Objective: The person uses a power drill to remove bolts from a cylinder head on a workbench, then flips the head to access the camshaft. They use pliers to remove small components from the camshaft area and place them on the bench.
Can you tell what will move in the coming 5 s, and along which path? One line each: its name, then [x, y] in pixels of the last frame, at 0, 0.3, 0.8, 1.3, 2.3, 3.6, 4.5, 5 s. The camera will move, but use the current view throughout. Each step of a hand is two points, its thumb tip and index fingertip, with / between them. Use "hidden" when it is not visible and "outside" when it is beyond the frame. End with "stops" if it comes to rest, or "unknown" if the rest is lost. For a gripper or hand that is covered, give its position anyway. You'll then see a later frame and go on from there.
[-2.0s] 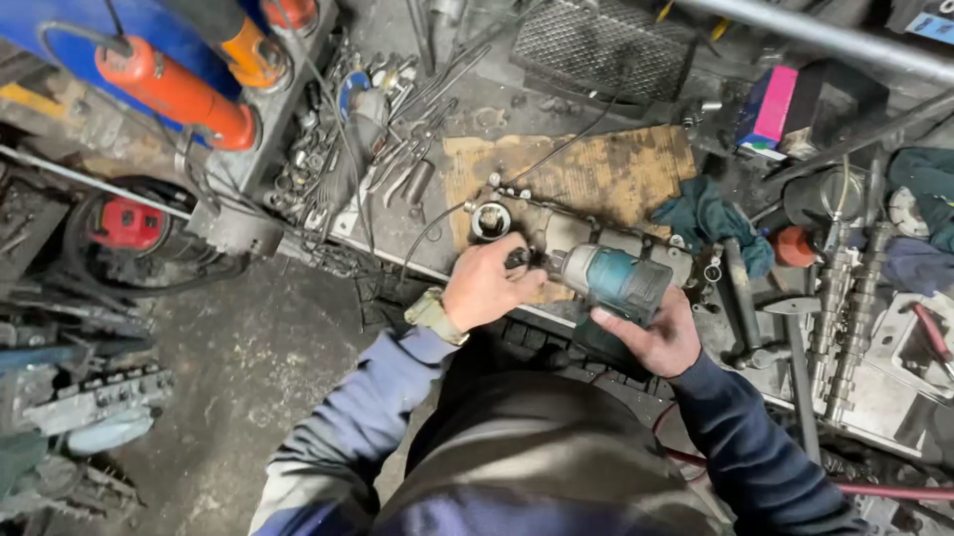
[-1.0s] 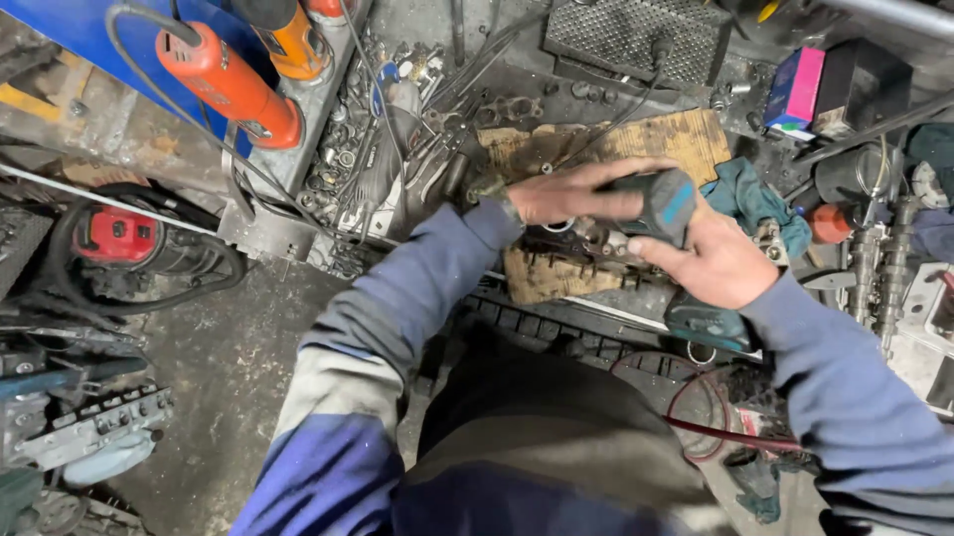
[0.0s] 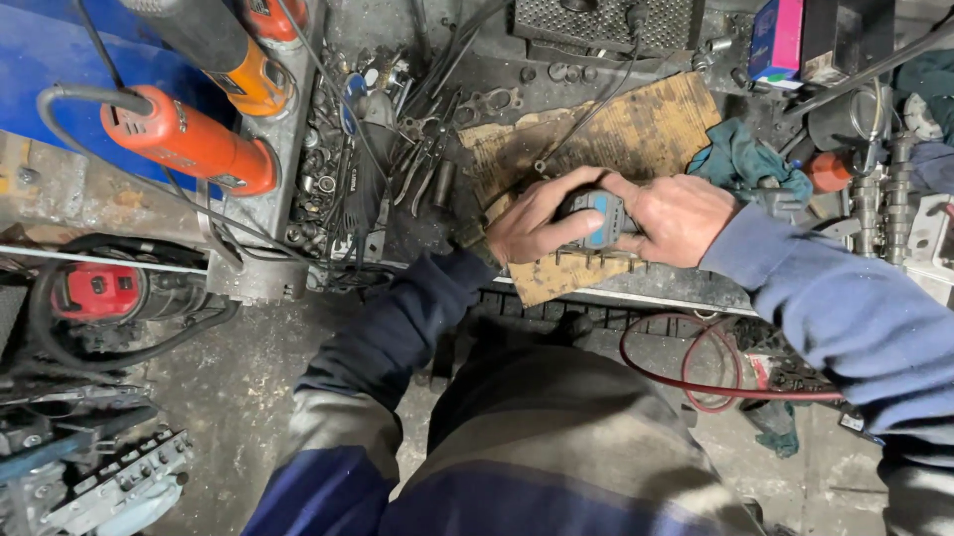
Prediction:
teal and black cordless impact driver: [593, 217] [592, 186] [586, 185] [589, 183] [584, 144] [616, 220] [608, 207] [625, 202]
left hand: [601, 221]/[617, 184] [589, 175]/[608, 156] [583, 177]/[606, 155] [591, 168]/[608, 150] [587, 126]/[602, 121] [619, 205]/[642, 187] [608, 199]/[632, 173] [639, 192]/[656, 165]
right hand: [623, 245]/[611, 169] [597, 231]/[608, 169] [594, 239]/[608, 195] [600, 235]/[613, 214] [586, 198]/[623, 197] [619, 266]/[618, 237] [616, 251]/[616, 188] [621, 253]/[625, 215]

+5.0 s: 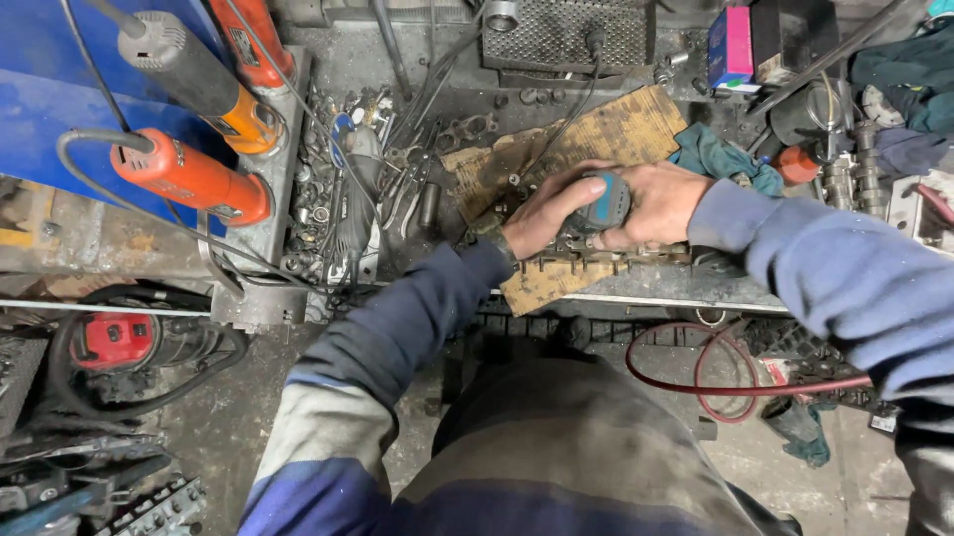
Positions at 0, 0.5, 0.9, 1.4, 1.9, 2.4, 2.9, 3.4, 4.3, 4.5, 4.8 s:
teal and black cordless impact driver: [599, 204] [622, 193] [655, 202] [673, 173] [609, 151] [618, 143] [605, 145] [629, 174] stops
handful of steel bolts: hidden hidden hidden hidden hidden [506, 164] [516, 162] [526, 159] [563, 140] [556, 149] [572, 175]
left hand: [608, 190]/[622, 167] [633, 149]/[650, 153] [576, 239]/[580, 222] [524, 139]/[541, 131] [526, 184]/[526, 178] [529, 151]/[525, 160] [529, 185]/[526, 195] [551, 135]/[552, 141] [587, 147]/[582, 155] [570, 105]/[572, 137] [576, 196]/[587, 183]
right hand: [602, 250]/[603, 217] [627, 243]/[638, 231] [647, 249]/[657, 244] [659, 219]/[668, 212] [621, 199]/[642, 192] [623, 193]/[650, 196] [607, 194]/[635, 185] [633, 218]/[642, 208] [629, 222]/[662, 228] [630, 218]/[663, 212] [634, 216]/[650, 208]

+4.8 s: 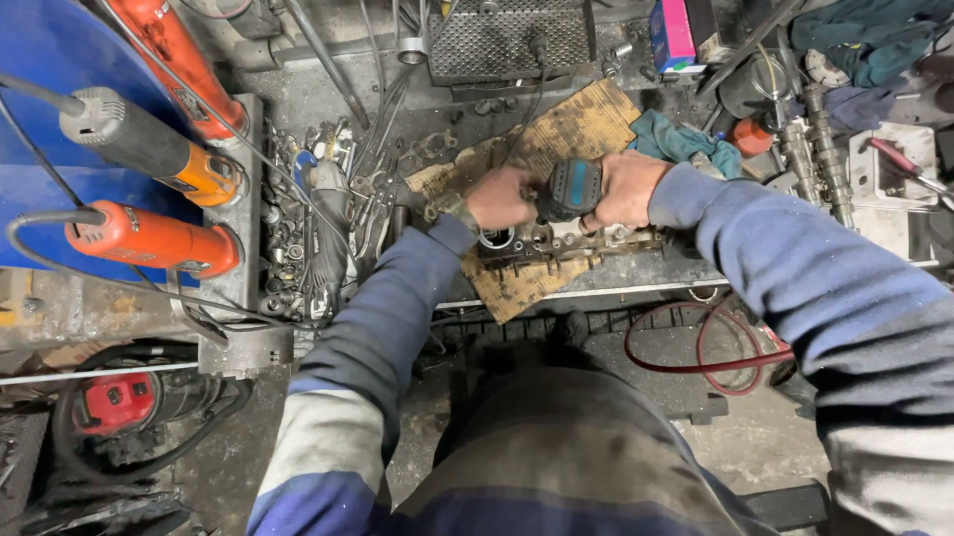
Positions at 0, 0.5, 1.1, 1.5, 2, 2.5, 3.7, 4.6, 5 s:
teal and black cordless impact driver: [572, 189] [604, 208] [574, 210] [576, 209] [596, 193] [603, 196] [596, 170] [596, 170] [647, 177]
handful of steel bolts: [529, 192] [516, 204] [499, 221] [538, 250] [516, 227] hidden [521, 193] [560, 210] [543, 194]
left hand: [536, 212]/[545, 197] [551, 206]/[539, 193] [519, 191]/[519, 178] [551, 259]/[541, 243] [523, 198]/[525, 200] [557, 236]/[553, 224] [523, 161]/[526, 179] [567, 216]/[554, 213] [571, 198]/[565, 190]
right hand: [590, 226]/[605, 216] [618, 252]/[636, 243] [588, 236]/[618, 233] [597, 245]/[594, 205] [623, 228]/[623, 179] [621, 224]/[659, 227] [608, 203]/[608, 171] [611, 208]/[636, 206] [654, 222]/[652, 192]

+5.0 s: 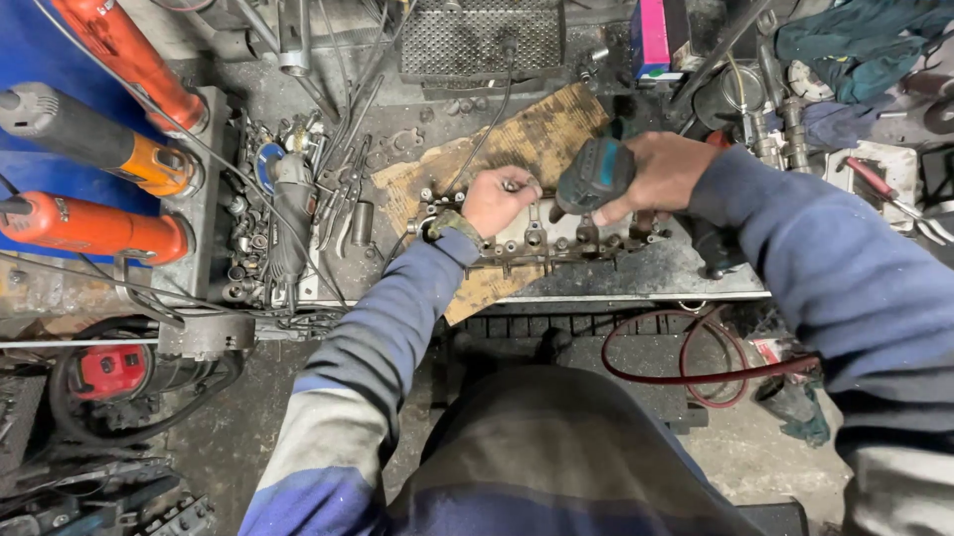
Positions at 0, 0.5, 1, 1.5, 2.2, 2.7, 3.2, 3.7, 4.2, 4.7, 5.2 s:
teal and black cordless impact driver: [596, 174] [578, 250] [578, 214] [578, 211] [625, 197] [613, 188] [607, 189] [643, 142] [599, 159] [606, 156] [659, 154]
handful of steel bolts: [510, 185] [502, 232] [498, 242] [541, 249] [535, 222] [537, 199] [568, 224] [567, 208] [521, 193] [569, 198] [574, 183]
left hand: [537, 190]/[533, 181] [495, 180]/[517, 198] [497, 208]/[513, 202] [560, 256]/[551, 240] [555, 228]/[557, 220] [572, 206]/[566, 195] [576, 234]/[566, 221] [583, 219]/[579, 203] [529, 153]/[538, 165] [567, 201]/[556, 204] [585, 187]/[587, 180]
right hand: [596, 222]/[605, 190] [611, 249]/[570, 210] [599, 249]/[597, 192] [604, 247]/[594, 197] [625, 230]/[646, 211] [615, 224]/[632, 172] [622, 232]/[623, 187] [651, 190]/[660, 163] [608, 197]/[617, 169] [624, 195]/[638, 173] [658, 206]/[669, 185]

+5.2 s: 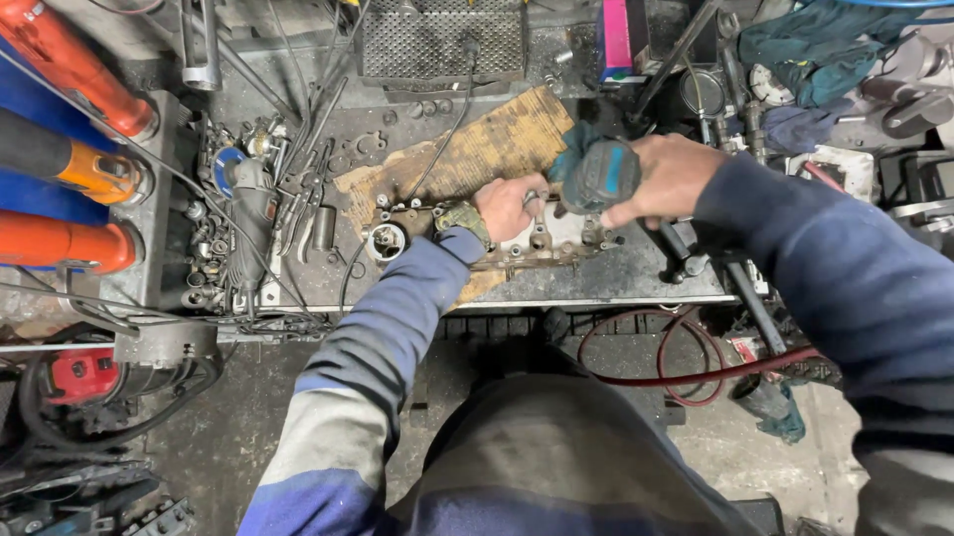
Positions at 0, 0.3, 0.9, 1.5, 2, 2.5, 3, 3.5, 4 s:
teal and black cordless impact driver: [602, 176] [608, 233] [591, 223] [592, 220] [620, 210] [621, 200] [621, 203] [636, 195] [635, 166]
handful of steel bolts: [531, 198] [506, 219] [530, 241] [530, 232] [530, 224] [542, 212] [578, 222] [582, 221] [547, 215]
left hand: [541, 202]/[544, 194] [511, 190]/[520, 197] [550, 206]/[541, 233] [564, 261]/[562, 234] [554, 223]/[553, 218] [566, 216]/[561, 217] [584, 242]/[579, 212] [587, 236]/[585, 218] [578, 218]/[576, 207]
right hand: [601, 231]/[615, 206] [611, 272]/[615, 229] [603, 268]/[618, 211] [602, 261]/[616, 215] [618, 247]/[635, 210] [628, 241]/[645, 204] [630, 245]/[640, 206] [628, 238]/[629, 194] [629, 209]/[639, 182]

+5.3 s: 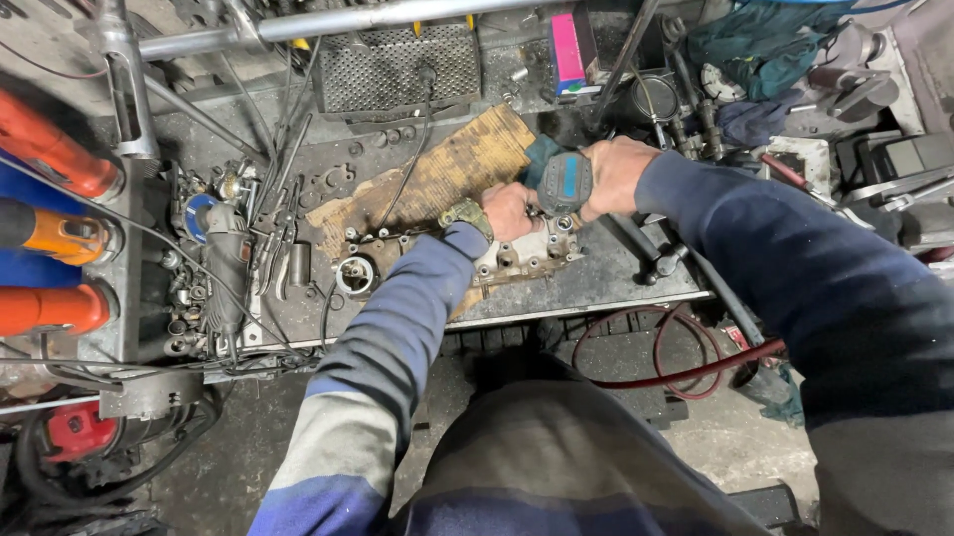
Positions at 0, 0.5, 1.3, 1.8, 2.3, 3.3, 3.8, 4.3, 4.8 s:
teal and black cordless impact driver: [565, 182] [582, 172] [581, 169] [581, 169] [610, 177] [584, 229] [587, 225] [644, 223] [637, 234]
handful of steel bolts: [531, 211] [537, 210] [505, 204] [531, 192] [547, 193] [466, 247] [536, 249] [554, 242] [442, 147]
left hand: [537, 224]/[539, 214] [540, 221]/[542, 216] [522, 175]/[519, 190] [544, 208]/[549, 194] [547, 212]/[560, 209] [477, 219]/[489, 215] [554, 262]/[549, 242] [560, 247]/[558, 231] [434, 104]/[450, 116]
right hand: [578, 222]/[589, 188] [594, 218]/[605, 196] [601, 213]/[616, 196] [605, 209]/[611, 188] [608, 218]/[617, 194] [589, 273]/[605, 245] [594, 271]/[618, 238] [658, 283]/[632, 197] [641, 239]/[649, 193]

